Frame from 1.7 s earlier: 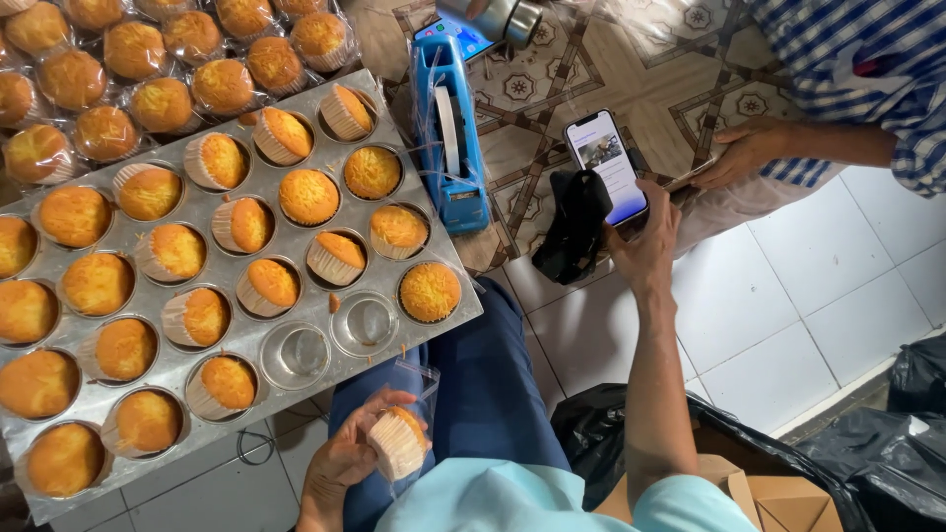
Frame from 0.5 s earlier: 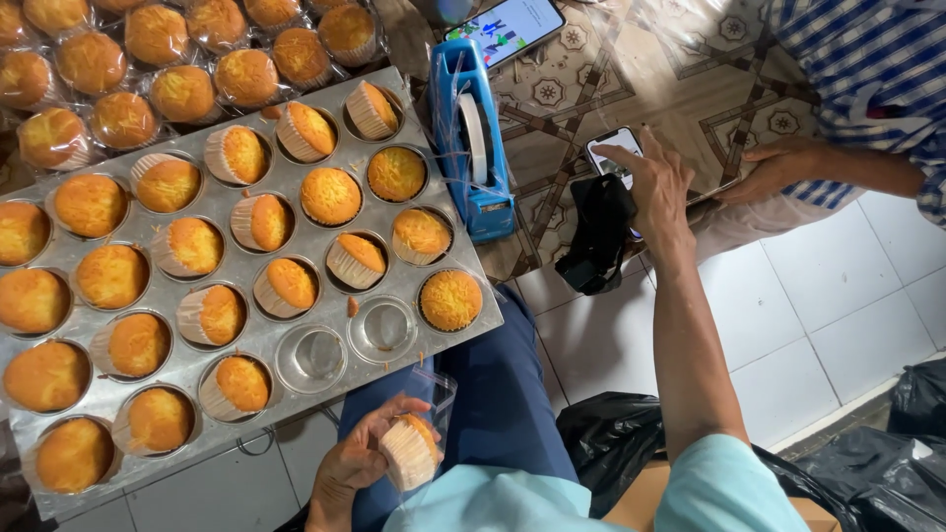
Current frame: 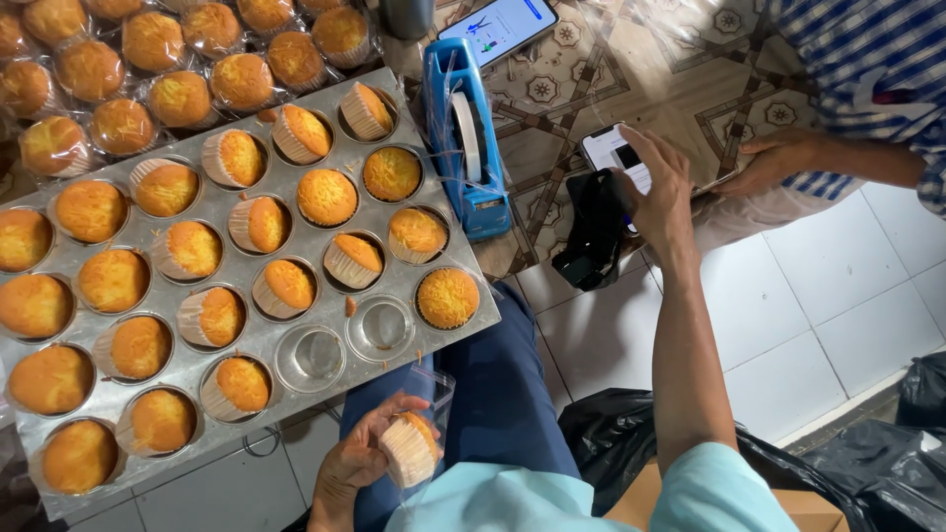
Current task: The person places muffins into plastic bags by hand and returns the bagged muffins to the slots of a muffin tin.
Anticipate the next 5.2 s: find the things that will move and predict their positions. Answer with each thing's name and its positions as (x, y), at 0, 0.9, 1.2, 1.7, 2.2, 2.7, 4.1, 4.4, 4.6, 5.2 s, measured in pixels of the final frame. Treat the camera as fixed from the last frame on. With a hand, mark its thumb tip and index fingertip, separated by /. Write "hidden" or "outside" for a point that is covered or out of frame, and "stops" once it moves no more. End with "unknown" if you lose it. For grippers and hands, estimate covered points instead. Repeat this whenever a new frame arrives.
right hand: (615, 172)/(623, 131) (678, 196)/(686, 164) (619, 175)/(646, 133) (585, 169)/(603, 127) (590, 166)/(590, 136) (593, 162)/(646, 87) (630, 104)/(631, 109) (637, 108)/(632, 120) (619, 114)/(620, 116) (602, 135)/(614, 118)

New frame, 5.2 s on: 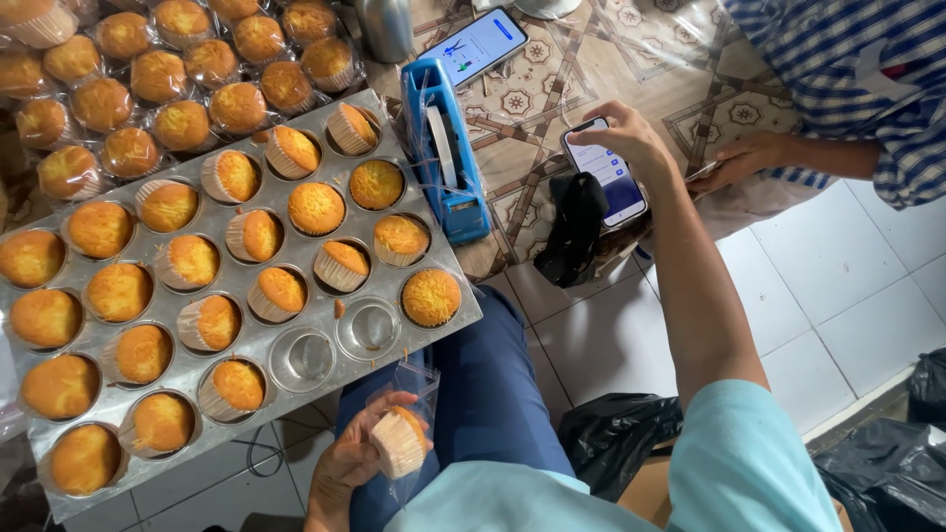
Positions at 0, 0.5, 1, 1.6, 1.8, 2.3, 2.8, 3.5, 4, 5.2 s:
muffin in a clear plastic bag: (401, 440) (399, 440) (399, 439) (400, 440) (401, 441) (401, 441) (400, 443) (400, 442) (400, 441) (389, 404)
left hand: (377, 451)/(413, 397) (376, 450)/(412, 398) (372, 453)/(411, 400) (371, 453)/(412, 401) (374, 452)/(413, 401) (374, 453)/(412, 400) (371, 457)/(411, 402) (373, 454)/(412, 400) (371, 453)/(411, 400) (388, 432)/(374, 372)
right hand: (572, 139)/(584, 124) (578, 129)/(591, 118) (586, 120)/(595, 112) (640, 176)/(639, 143) (648, 201)/(643, 158) (623, 217)/(641, 143) (622, 209)/(649, 139) (614, 212)/(643, 142) (624, 202)/(646, 139) (480, 325)/(470, 301)

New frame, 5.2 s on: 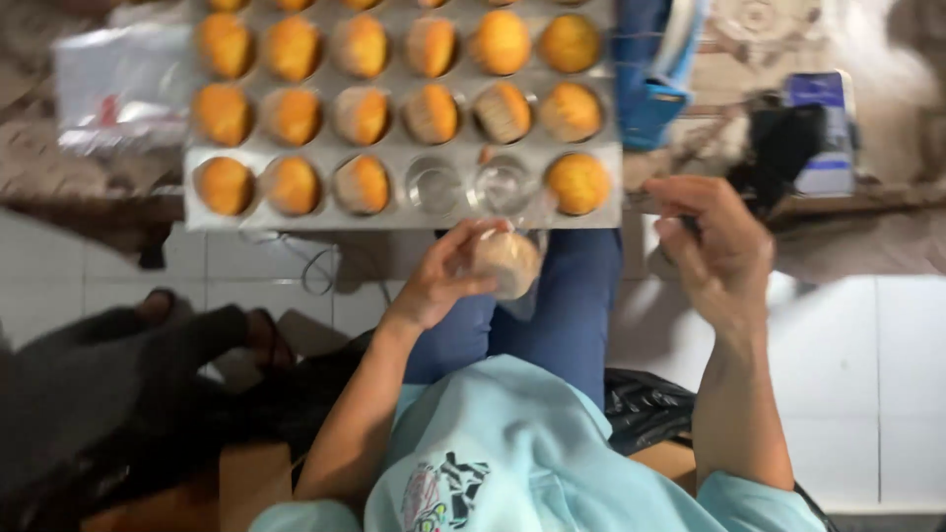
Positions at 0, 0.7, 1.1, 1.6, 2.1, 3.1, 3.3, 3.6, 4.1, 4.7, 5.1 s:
muffin in a clear plastic bag: (507, 263) (425, 345) (397, 333) (394, 336) (402, 331) (405, 318) (394, 319) (395, 322) (395, 310) (407, 286) (408, 287)
left hand: (497, 286)/(504, 228) (425, 371)/(420, 308) (391, 289)/(396, 283) (389, 291)/(399, 289) (386, 290)/(394, 281) (371, 287)/(384, 280) (365, 284)/(378, 275) (363, 284)/(375, 279) (370, 271)/(382, 265) (397, 247)/(410, 246) (401, 249)/(411, 248)
right hand: (663, 217)/(658, 190) (435, 294)/(427, 278) (400, 291)/(391, 282) (384, 286)/(376, 286) (379, 291)/(391, 291) (511, 241)/(492, 238) (604, 209)/(588, 210) (716, 129)/(703, 148) (710, 39)/(705, 46) (725, 27)/(718, 50) (709, 64)/(706, 42)

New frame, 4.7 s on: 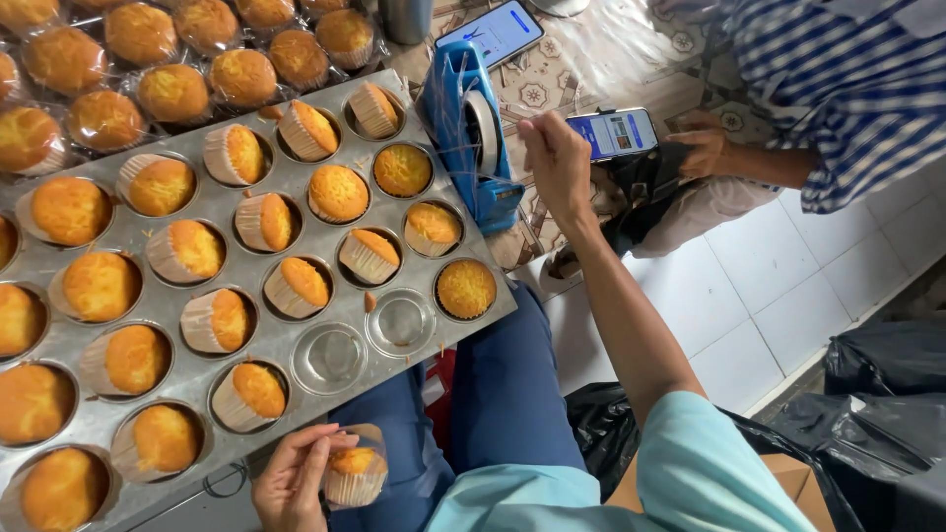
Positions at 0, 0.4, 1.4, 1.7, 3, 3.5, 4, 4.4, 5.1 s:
muffin in a clear plastic bag: (353, 473) (355, 473) outside outside outside outside outside (395, 527) (386, 503)
left hand: (324, 437)/(336, 428) (328, 437)/(339, 429) outside outside outside outside outside/(374, 529) outside/(385, 522) (350, 516)/(349, 522)
right hand: (525, 127)/(528, 144) (527, 156)/(517, 142) (461, 492)/(438, 461) outside/(363, 504) outside/(390, 520) (413, 514)/(423, 501) (414, 506)/(413, 498) (416, 502)/(409, 499) (414, 474)/(422, 476)

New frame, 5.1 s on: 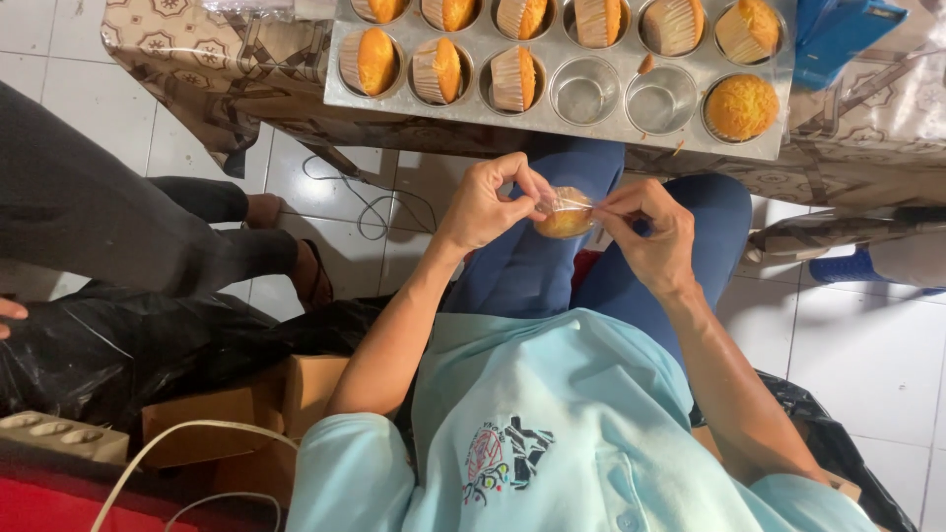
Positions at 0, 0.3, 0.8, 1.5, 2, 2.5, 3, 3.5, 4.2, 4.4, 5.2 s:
muffin in a clear plastic bag: (563, 213) (569, 190) (575, 189) (570, 208) (567, 217) (562, 226) (564, 237) (558, 223) (561, 223) (576, 240) (601, 241)
left hand: (534, 201)/(536, 199) (530, 196)/(532, 196) (550, 189)/(545, 188) (548, 185)/(539, 196) (539, 197)/(534, 210) (534, 222)/(531, 225) (544, 238)/(541, 210) (533, 222)/(536, 196) (528, 216)/(527, 191) (540, 232)/(554, 178) (597, 280)/(601, 215)
right hand: (593, 213)/(603, 214) (594, 201)/(606, 203) (602, 203)/(605, 203) (614, 194)/(610, 218) (605, 195)/(602, 223) (596, 218)/(597, 234) (589, 239)/(593, 239) (613, 225)/(597, 216) (604, 228)/(595, 226) (617, 232)/(607, 229) (617, 258)/(629, 205)

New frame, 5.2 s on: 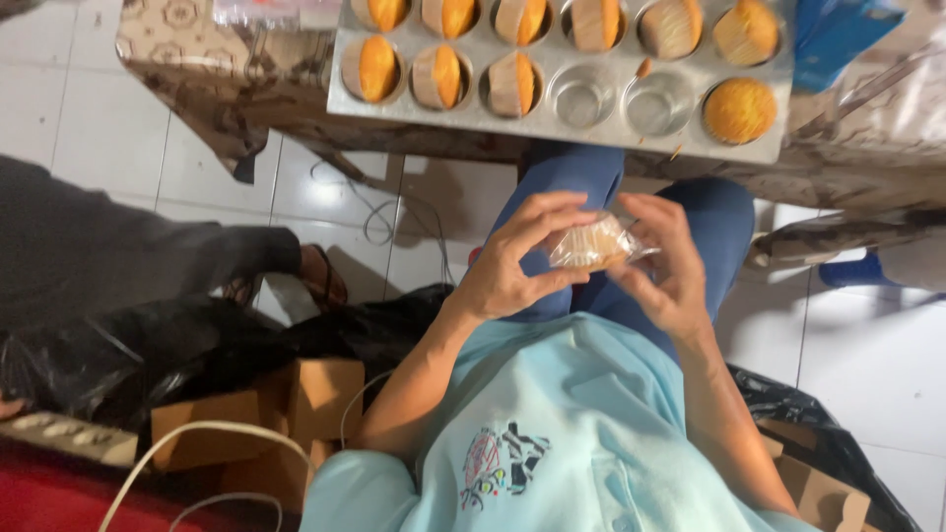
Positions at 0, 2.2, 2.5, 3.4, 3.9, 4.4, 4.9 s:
right hand: (611, 260)/(623, 208) (739, 211)/(675, 206) (925, 167)/(795, 118) (780, 177)/(793, 150) outside (853, 161)/(830, 157) (702, 216)/(696, 211)

